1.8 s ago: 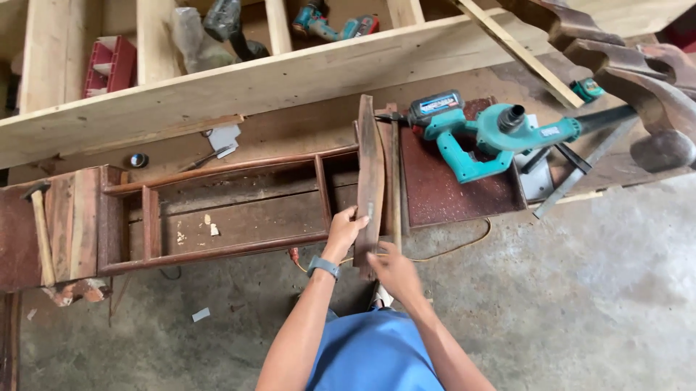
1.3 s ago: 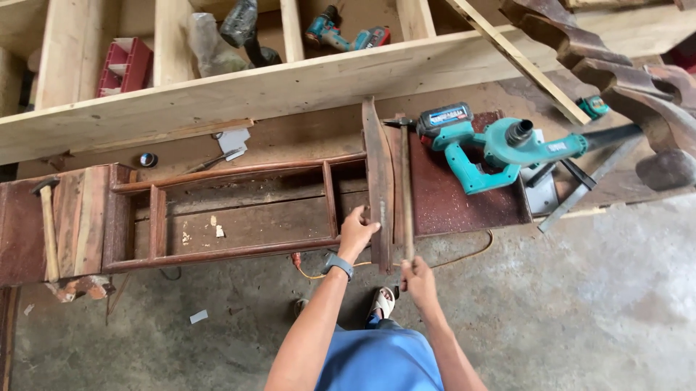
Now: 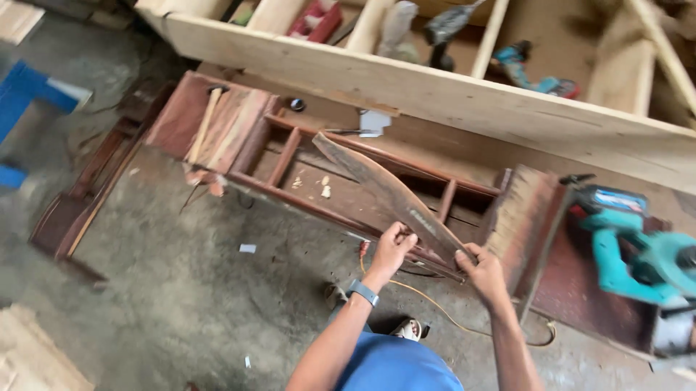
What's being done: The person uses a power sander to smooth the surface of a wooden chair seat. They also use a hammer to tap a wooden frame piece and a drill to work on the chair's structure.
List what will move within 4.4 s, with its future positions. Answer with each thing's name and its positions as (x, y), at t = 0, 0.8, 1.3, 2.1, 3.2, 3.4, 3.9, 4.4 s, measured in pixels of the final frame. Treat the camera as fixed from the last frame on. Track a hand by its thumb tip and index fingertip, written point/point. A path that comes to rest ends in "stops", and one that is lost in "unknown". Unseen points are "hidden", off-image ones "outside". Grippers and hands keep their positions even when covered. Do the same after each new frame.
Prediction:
curved dark wooden slat: (389, 198) (368, 178) (370, 163) (361, 165) (505, 220) (469, 242) (509, 218) hidden
flat reddish-brown wooden board: (520, 228) (520, 228) (520, 228) (520, 228) (522, 235) (507, 240) (547, 223) hidden
left hand: (413, 237)/(409, 229) (319, 162)/(315, 170) (315, 146)/(322, 153) (317, 125)/(312, 132) (483, 254)/(473, 236) (468, 258)/(467, 250) (484, 236)/(485, 206) (437, 254)/(428, 230)
right hand: (456, 254)/(453, 253) (429, 198)/(433, 194) (435, 194)/(443, 184) (427, 215)/(431, 217) (473, 286)/(484, 289) (450, 292)/(459, 279) (473, 267)/(485, 254) (555, 174)/(558, 161)

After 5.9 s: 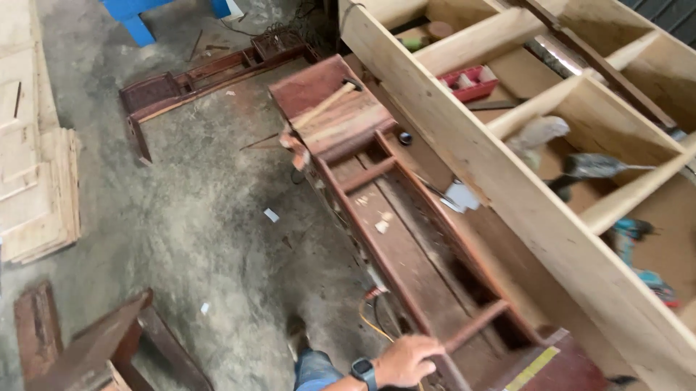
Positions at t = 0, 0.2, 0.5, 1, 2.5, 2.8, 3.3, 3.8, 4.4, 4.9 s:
wooden-handled hammer: (324, 105) (324, 105) (324, 105) (343, 103) (231, 206) (325, 200) (460, 222) (455, 194) stops
green corded power sander: (412, 45) (412, 45) (412, 45) (412, 45) (412, 45) (412, 45) (412, 45) (419, 40) (422, 48) (333, 59)
left hand: (430, 363)/(440, 349) (344, 332)/(352, 325) (237, 268)/(243, 265) (216, 233)/(220, 232) (291, 149)/(320, 150) (294, 154)/(320, 146) (277, 129)/(290, 133) (395, 33)/(398, 33) (410, 47)/(409, 45) unknown

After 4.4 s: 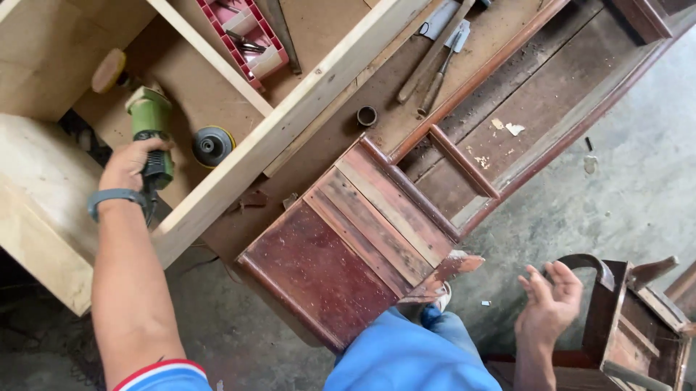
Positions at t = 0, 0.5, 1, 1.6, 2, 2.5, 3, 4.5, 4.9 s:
green corded power sander: (149, 122) (261, 277) outside (520, 266) (509, 223) (454, 211) (442, 213) (425, 205) (393, 163)
right hand: (535, 272)/(556, 266) (530, 281)/(539, 260) outside/(450, 385) (514, 257)/(489, 259) (498, 220)/(500, 189) (467, 246)/(443, 202) (458, 239)/(431, 250) (444, 234)/(407, 242) (405, 195)/(381, 199)

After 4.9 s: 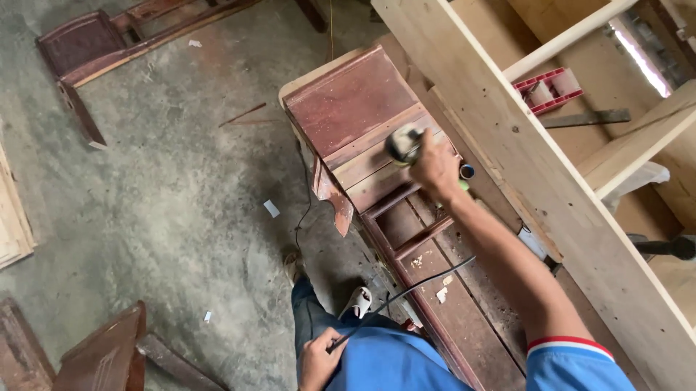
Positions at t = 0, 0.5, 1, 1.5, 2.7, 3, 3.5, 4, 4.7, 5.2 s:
green corded power sander: (437, 168) (455, 163) (412, 198) (404, 182) (395, 178) (435, 167) (393, 198) (407, 173) (403, 196) (408, 195)
left hand: (346, 339)/(337, 347) (343, 331)/(338, 336) (327, 344)/(325, 355) (333, 340)/(332, 351) (331, 334)/(327, 345) (331, 323)/(328, 335) (321, 335)/(318, 347) (330, 324)/(328, 334) (319, 337)/(317, 348) (327, 347)/(326, 361)
right hand: (423, 160)/(425, 139) (441, 140)/(465, 124) (389, 189)/(401, 153) (380, 181)/(387, 153) (381, 178)/(379, 154) (416, 151)/(434, 127) (371, 191)/(377, 159) (398, 164)/(401, 143) (384, 184)/(391, 157) (391, 184)/(391, 167)

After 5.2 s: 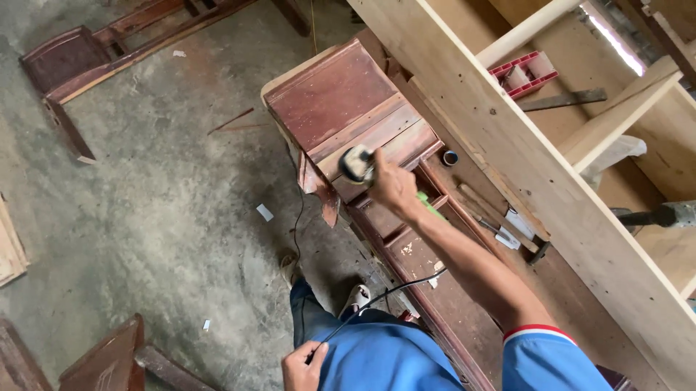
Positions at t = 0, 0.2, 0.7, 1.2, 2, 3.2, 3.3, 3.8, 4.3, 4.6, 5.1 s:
green corded power sander: (394, 185) (414, 164) (440, 163) (402, 193) (427, 164) (409, 174) (403, 181) (357, 211) (360, 212) (402, 173) (430, 158)
left hand: (324, 342)/(323, 356) (334, 338)/(332, 351) (332, 329)/(331, 340) (323, 345)/(324, 358) (344, 336)/(344, 347) (265, 307)/(264, 319) (260, 304)/(259, 316) (242, 298)/(239, 308) (250, 297)/(246, 308) (252, 275)/(250, 285) (197, 165)/(198, 171)
right hand: (376, 175)/(375, 158) (400, 165)/(408, 140) (413, 138)/(446, 125) (385, 174)/(418, 139) (419, 164)/(430, 133) (396, 150)/(431, 140) (391, 158)/(429, 142) (346, 189)/(375, 172) (352, 193)/(381, 171) (398, 141)/(429, 135) (432, 128)/(444, 132)

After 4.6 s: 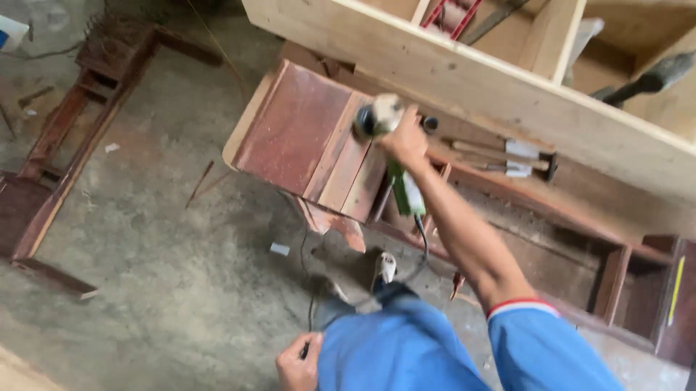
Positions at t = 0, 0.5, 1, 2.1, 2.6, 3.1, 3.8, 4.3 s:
green corded power sander: (400, 165) (422, 140) (402, 149) (356, 207) (327, 246) (348, 176) (313, 241) (360, 142)
left hand: (318, 333)/(322, 341) (211, 264)/(214, 268) (194, 204)/(195, 212) (175, 161)/(172, 169) (171, 160)/(166, 168) (161, 163)/(158, 171) stops
right hand: (381, 138)/(406, 116) (409, 111)/(422, 108) (392, 119)/(419, 121) (355, 173)/(392, 183) (328, 207)/(374, 219) (343, 148)/(387, 151) (320, 205)/(361, 221) (358, 114)/(397, 120)

